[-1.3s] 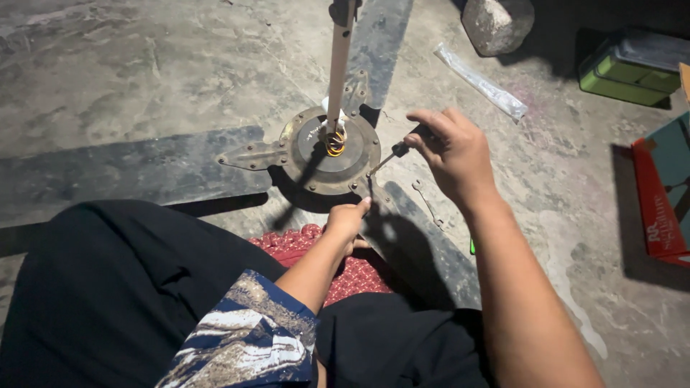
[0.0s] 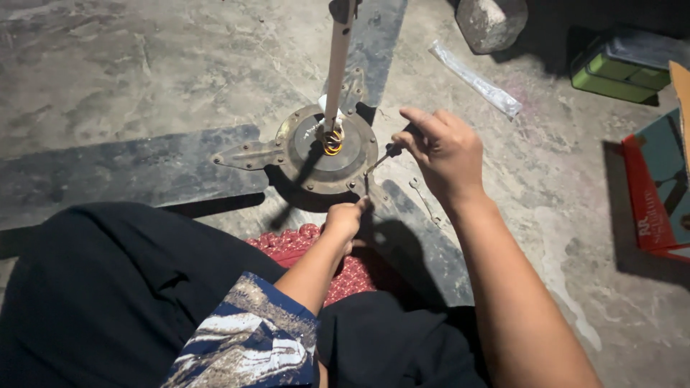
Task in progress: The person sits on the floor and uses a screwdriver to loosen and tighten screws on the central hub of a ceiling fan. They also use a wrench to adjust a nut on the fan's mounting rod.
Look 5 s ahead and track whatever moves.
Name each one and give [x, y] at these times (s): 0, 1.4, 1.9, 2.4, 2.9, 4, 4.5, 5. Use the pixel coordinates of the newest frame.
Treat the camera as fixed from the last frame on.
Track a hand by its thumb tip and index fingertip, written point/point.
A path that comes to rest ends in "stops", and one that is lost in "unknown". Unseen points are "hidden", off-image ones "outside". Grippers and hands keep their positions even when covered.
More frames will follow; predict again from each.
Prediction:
black-handled screwdriver: [395, 149] [390, 145] [387, 145] [407, 149] [405, 144] [379, 156] [376, 152] [384, 152]
right hand: [396, 136]/[403, 108] [397, 141]/[399, 109] [385, 118]/[415, 128] [427, 142]/[428, 117] [430, 137]/[432, 115] [386, 160]/[384, 140] [380, 154]/[378, 128] [387, 138]/[404, 122]

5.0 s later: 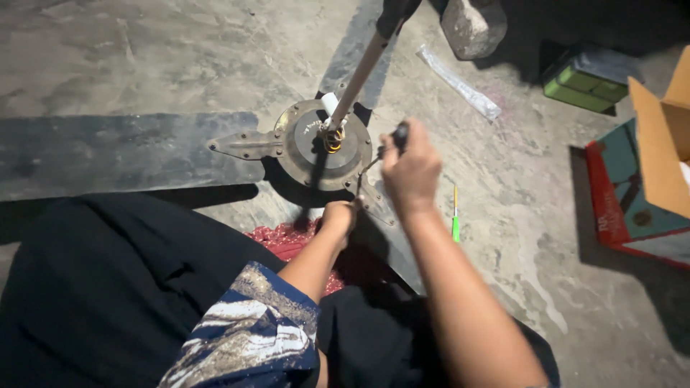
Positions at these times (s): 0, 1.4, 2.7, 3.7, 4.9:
black-handled screwdriver: [383, 151] [373, 167] [359, 166] [364, 149] [353, 153]
right hand: [386, 138]/[404, 123] [386, 157]/[400, 159] [361, 156]/[374, 137] [379, 139]/[389, 108] [350, 151]/[359, 114]

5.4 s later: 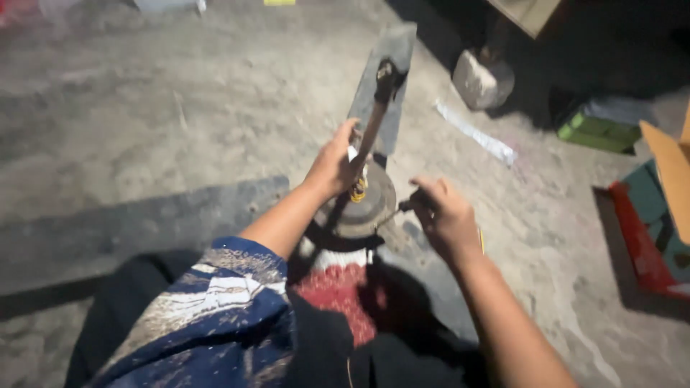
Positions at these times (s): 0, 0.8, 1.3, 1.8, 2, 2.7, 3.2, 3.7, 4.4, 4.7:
left hand: [371, 154]/[359, 117] [384, 136]/[388, 121] stops
right hand: [415, 203]/[411, 182] [395, 189]/[417, 182] [402, 213]/[397, 183] [406, 211]/[402, 180] [400, 199]/[406, 175] [421, 191]/[431, 174] [408, 192]/[423, 179] [421, 205]/[418, 175] [409, 207]/[412, 177] [404, 214]/[401, 185]

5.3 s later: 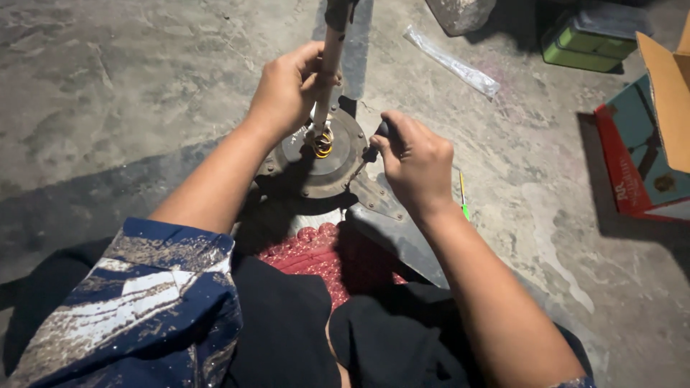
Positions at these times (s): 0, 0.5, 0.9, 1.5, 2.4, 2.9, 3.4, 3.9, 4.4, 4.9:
black-handled screwdriver: [371, 152] [372, 163] [441, 156] [506, 130] [457, 168] stops
small steel wrench: hidden hidden hidden hidden [405, 190] [406, 190] [426, 147] [384, 157] [396, 161] [397, 165]
three-blade ceiling fan with mounting rod: [318, 152] [315, 151] [317, 159] [304, 147] [306, 156] [310, 160] [310, 155] [318, 157] [310, 155] [318, 155]
left hand: [329, 78]/[338, 58] [331, 76]/[334, 54] [322, 82]/[317, 66] [305, 121]/[297, 111] [306, 124]/[304, 109] [301, 140]/[307, 127] [297, 137]/[300, 113] [310, 137]/[317, 118] [327, 141]/[306, 117] [317, 140]/[319, 114]
right hand: [374, 139]/[384, 117] [360, 141]/[392, 151] [457, 134]/[464, 121] [507, 143]/[520, 123] [423, 200]/[430, 194] [411, 197]/[416, 193] [426, 155]/[430, 146] [391, 166]/[390, 157] [397, 170]/[403, 162] [401, 172]/[402, 163]

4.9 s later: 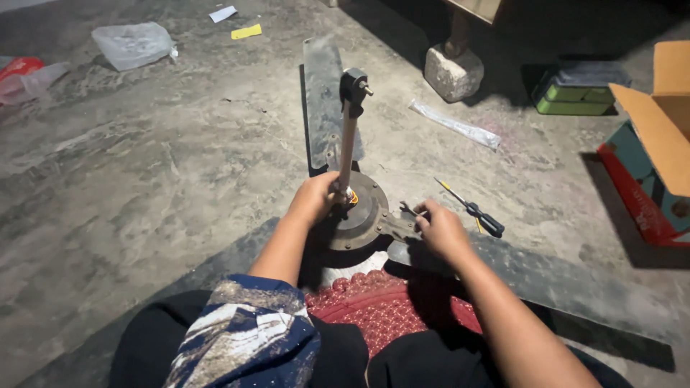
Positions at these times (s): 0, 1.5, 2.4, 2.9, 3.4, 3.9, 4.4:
small steel wrench: [414, 213] [361, 197] [359, 194] [358, 189] stops
left hand: [343, 199]/[343, 178] [351, 190]/[343, 191] [354, 193]/[346, 184] [352, 191]/[345, 185] [352, 191]/[347, 184] [343, 191]/[342, 185] [344, 194]/[331, 200]
right hand: [418, 219]/[418, 211] [367, 213]/[362, 193] [365, 209]/[360, 192] [359, 198]/[359, 193] [364, 199]/[360, 191] [364, 191]/[356, 182] [366, 196]/[363, 187]

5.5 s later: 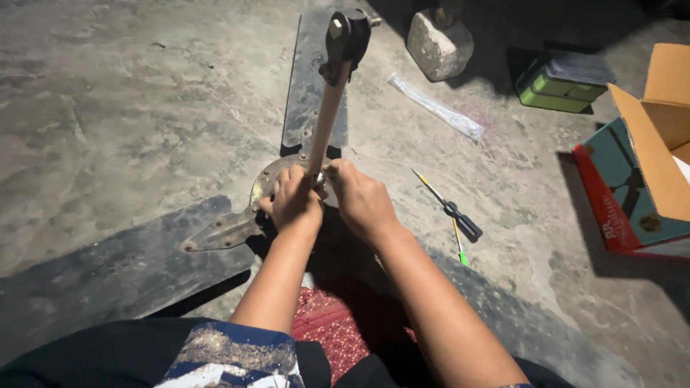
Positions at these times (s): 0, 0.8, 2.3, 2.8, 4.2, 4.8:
small steel wrench: [329, 172] [336, 166] hidden hidden [334, 191] [341, 195]
left hand: [313, 182]/[304, 175] [309, 185]/[312, 178] [315, 192]/[307, 181] [329, 197]/[310, 181] [313, 192]/[307, 180] [311, 184]/[307, 177]
right hand: [333, 179]/[333, 167] [338, 159]/[346, 150] [329, 163]/[323, 166] [329, 203]/[330, 168] [343, 211]/[339, 191] [356, 218]/[351, 201]

